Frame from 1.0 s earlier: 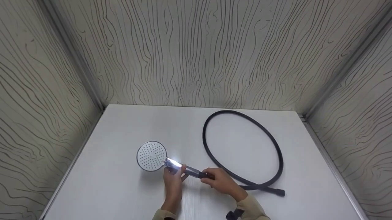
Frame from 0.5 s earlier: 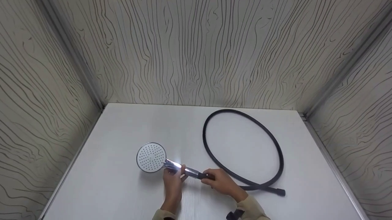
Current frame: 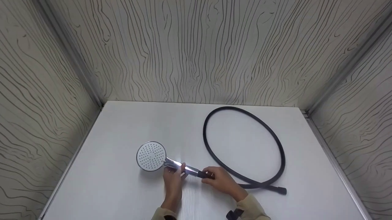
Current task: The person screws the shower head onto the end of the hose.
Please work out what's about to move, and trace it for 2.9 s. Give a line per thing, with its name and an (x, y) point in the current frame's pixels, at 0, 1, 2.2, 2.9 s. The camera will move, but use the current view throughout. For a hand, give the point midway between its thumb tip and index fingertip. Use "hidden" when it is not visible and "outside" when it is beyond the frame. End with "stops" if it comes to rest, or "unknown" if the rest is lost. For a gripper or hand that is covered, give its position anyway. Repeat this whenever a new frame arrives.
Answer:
chrome shower head: (164, 161) (164, 165) (167, 170) (167, 170)
left hand: (184, 168) (183, 171) (186, 178) (183, 182)

